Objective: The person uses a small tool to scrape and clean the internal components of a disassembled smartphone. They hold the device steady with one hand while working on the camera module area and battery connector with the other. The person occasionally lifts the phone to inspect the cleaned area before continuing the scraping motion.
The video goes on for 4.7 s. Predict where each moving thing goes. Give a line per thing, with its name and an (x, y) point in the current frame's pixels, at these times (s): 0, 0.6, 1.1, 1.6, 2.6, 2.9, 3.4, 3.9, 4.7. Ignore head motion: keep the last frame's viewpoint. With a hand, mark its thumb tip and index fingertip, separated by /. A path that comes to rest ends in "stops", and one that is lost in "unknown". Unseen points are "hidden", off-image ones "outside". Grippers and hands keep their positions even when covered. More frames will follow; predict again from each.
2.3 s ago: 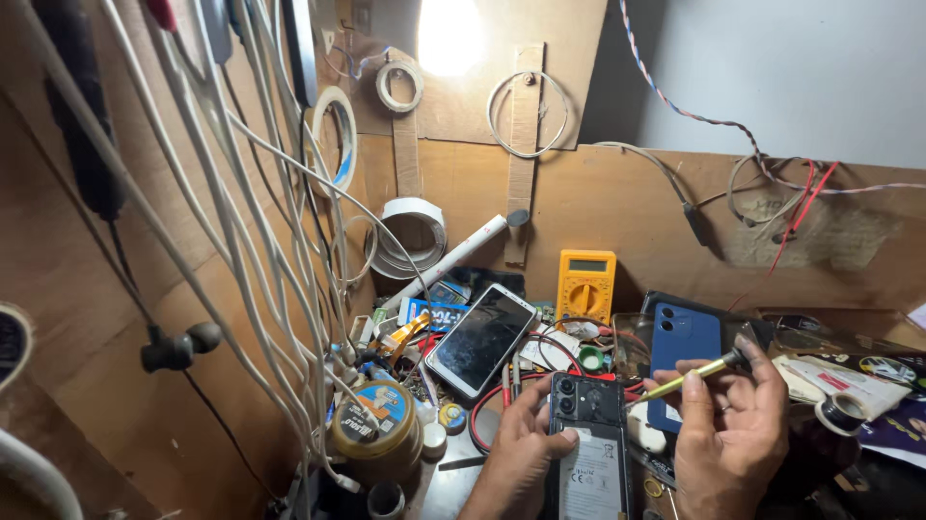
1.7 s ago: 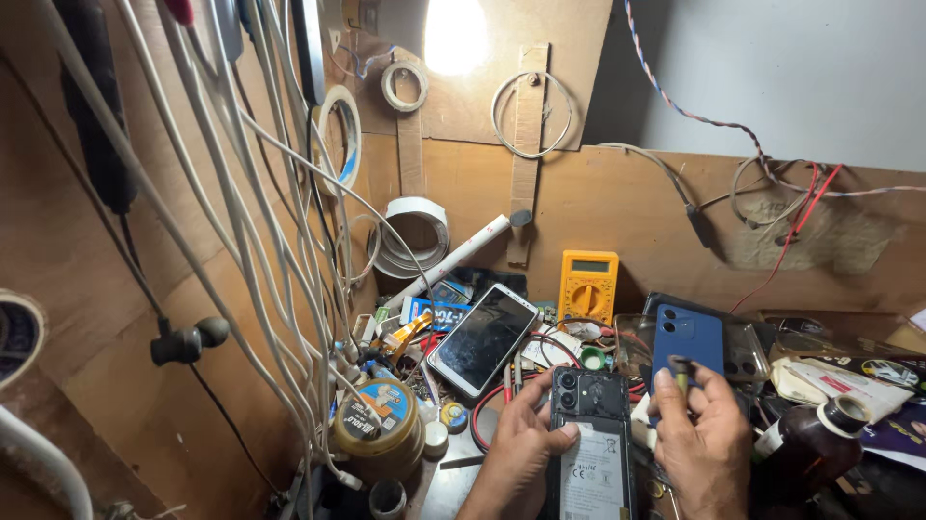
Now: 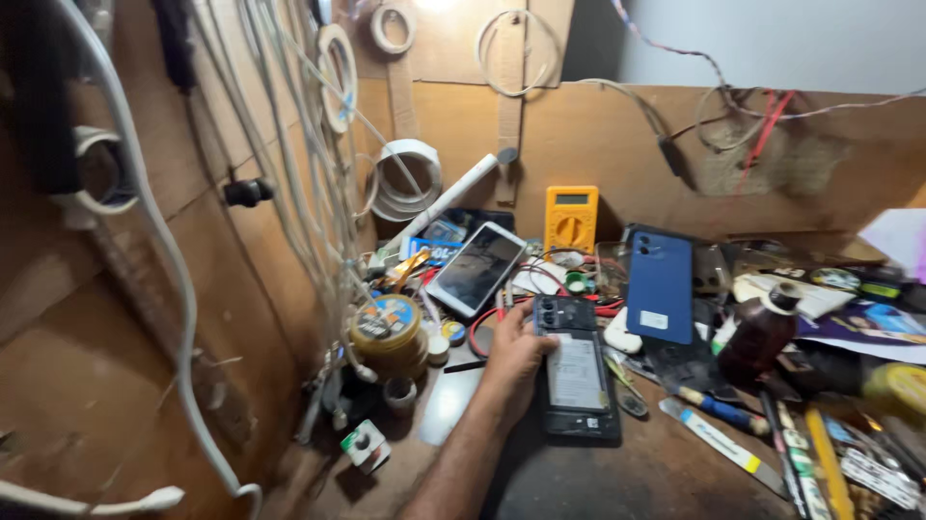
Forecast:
black smartphone with back cover removed: (574, 368) (573, 369) (567, 347) (564, 327) (570, 334) stops
left hand: (548, 347)/(544, 306) (557, 338)/(553, 308) (549, 318)/(542, 286) (506, 272)/(536, 266) (483, 269)/(545, 260) (524, 284)/(543, 262) (524, 291)/(537, 266) (525, 290)/(540, 266) (548, 290)/(542, 269)
right hand: (880, 400)/(845, 368) (704, 370)/(712, 368) (625, 321)/(625, 327) (601, 338)/(596, 323) (609, 348)/(606, 329) (606, 344)/(605, 326) (612, 339)/(603, 328) (608, 340)/(604, 331) (608, 346)/(603, 333)

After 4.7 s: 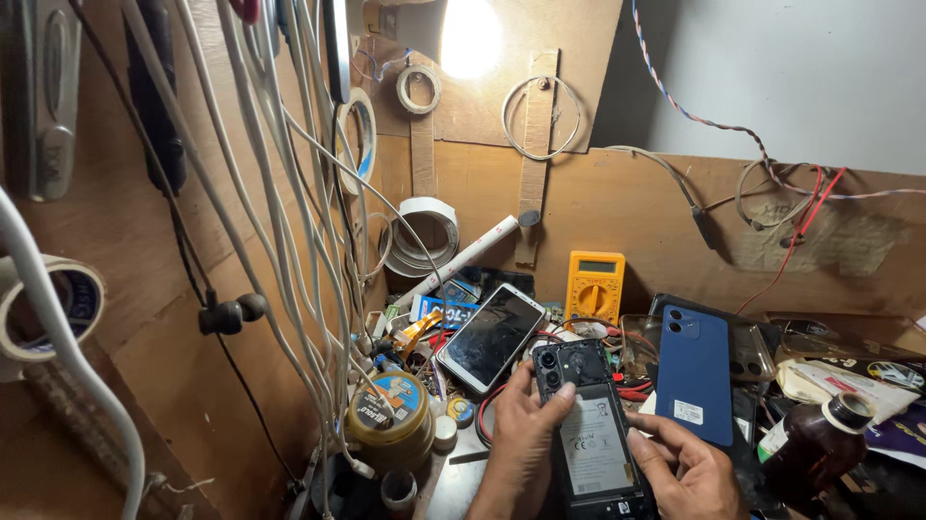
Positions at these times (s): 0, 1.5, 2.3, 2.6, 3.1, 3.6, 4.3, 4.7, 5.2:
black smartphone with back cover removed: (590, 433) (585, 435) (585, 459) stops
small yellow-green screwdriver: hidden hidden (632, 457) (632, 442) (686, 374) (667, 369) (650, 381) stops
left hand: (569, 385)/(561, 355) (573, 402)/(555, 354) (577, 409)/(559, 372) stops
right hand: (633, 439)/(627, 421) (639, 398)/(634, 396) (634, 467)/(651, 457) (640, 453)/(660, 453) (679, 404)/(669, 396) (641, 388)/(705, 329) (631, 394)/(677, 337) (628, 396)/(675, 337) (625, 399)/(661, 341)

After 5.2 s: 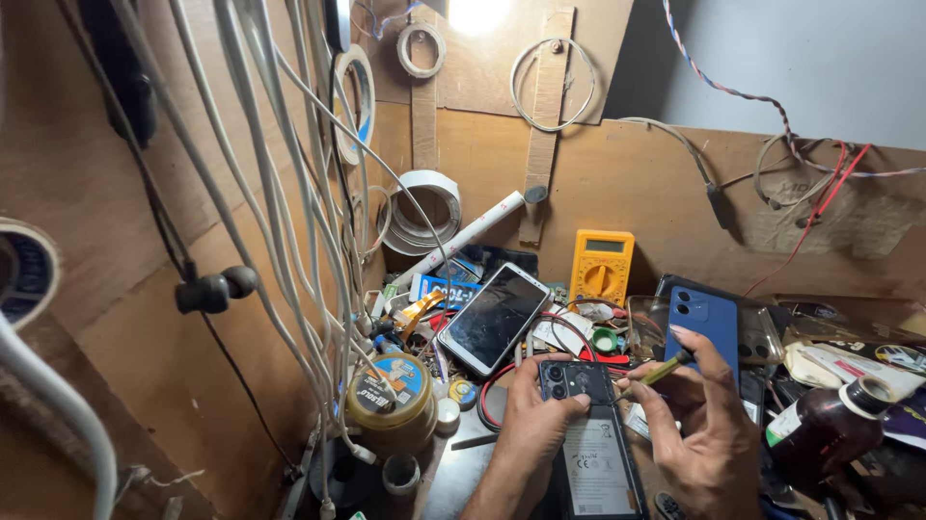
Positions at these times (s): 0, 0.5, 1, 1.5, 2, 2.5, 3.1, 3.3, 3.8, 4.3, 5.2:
small yellow-green screwdriver: (658, 373) (671, 332) (661, 332) (638, 332) (645, 333) (650, 328) (661, 326) (667, 328) (650, 332) (638, 334) (656, 330)
left hand: (583, 400)/(567, 362) (588, 401)/(582, 369) (591, 400)/(582, 365) (591, 399)/(582, 360) (591, 402)/(583, 365) (590, 404)/(580, 365) (591, 391)/(578, 364) (594, 391)/(586, 365) stops
right hand: (636, 388)/(678, 328) (650, 344)/(708, 288) (644, 341)/(695, 291) (620, 347)/(655, 293) (629, 350)/(663, 292) (637, 343)/(672, 286) (641, 332)/(695, 273) (644, 325)/(701, 266) (625, 344)/(668, 291) (619, 352)/(654, 294) (643, 339)/(680, 288)

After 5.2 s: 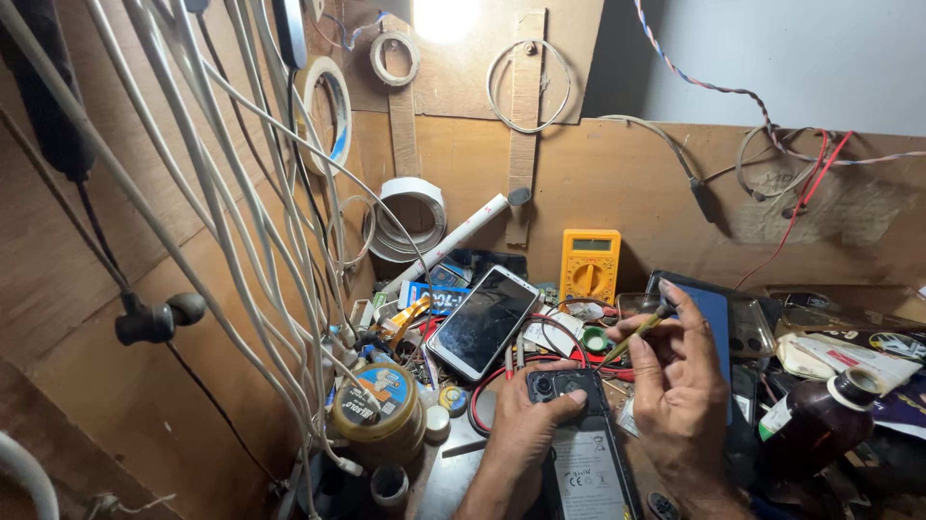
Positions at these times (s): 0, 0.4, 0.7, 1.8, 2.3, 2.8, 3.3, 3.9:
small yellow-green screwdriver: (637, 332) (632, 329) (655, 330) (639, 348) (669, 341) (644, 348) (621, 347) (623, 346)
right hand: (624, 342)/(658, 288) (608, 348)/(655, 287) (646, 338)/(689, 286) (618, 358)/(659, 318) (646, 349)/(704, 308) (624, 358)/(667, 313) (614, 357)/(633, 303) (606, 363)/(635, 304)

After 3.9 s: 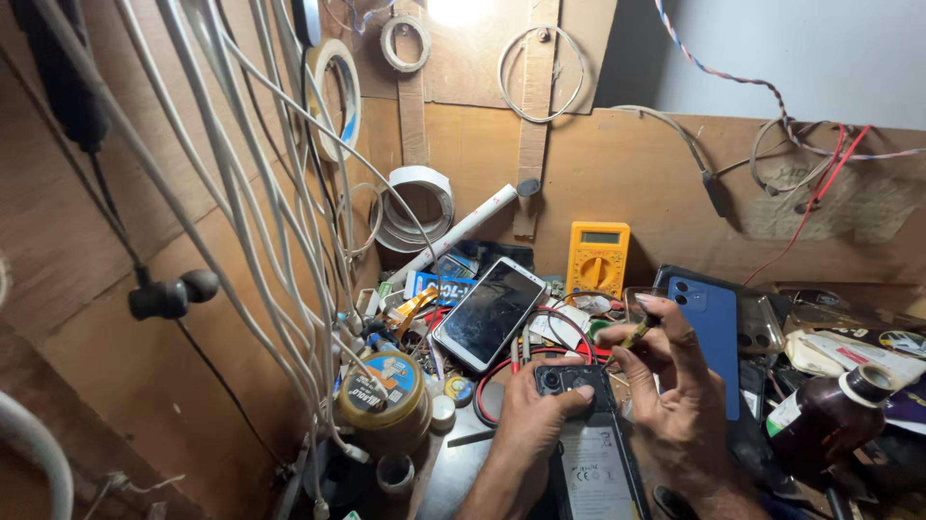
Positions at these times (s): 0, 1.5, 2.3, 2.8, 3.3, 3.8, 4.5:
small yellow-green screwdriver: (632, 337) (649, 338) (652, 338) (647, 337) (641, 331) (627, 333) (637, 330)
right hand: (614, 354)/(645, 294) (631, 352)/(676, 296) (634, 353)/(678, 298) (630, 352)/(671, 297) (624, 348)/(661, 291) (604, 348)/(641, 290) (625, 345)/(654, 287)

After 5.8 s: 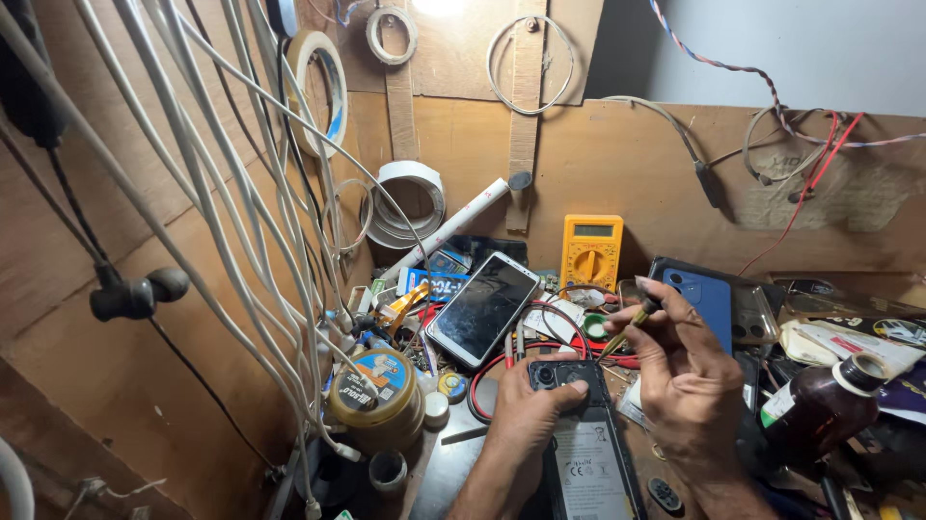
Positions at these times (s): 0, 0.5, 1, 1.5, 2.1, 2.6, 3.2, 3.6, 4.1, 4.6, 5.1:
small yellow-green screwdriver: (631, 325) (635, 322) (647, 325) (653, 328) (636, 329) (650, 334) (644, 334) (651, 336) (636, 331) (625, 337) (632, 332)
right hand: (628, 332)/(645, 283) (619, 335)/(652, 279) (628, 335)/(672, 278) (634, 340)/(685, 284) (616, 345)/(658, 291) (631, 343)/(680, 298) (620, 343)/(668, 300) (629, 345)/(679, 301) (613, 346)/(653, 296) (607, 357)/(638, 297) (615, 350)/(648, 293)

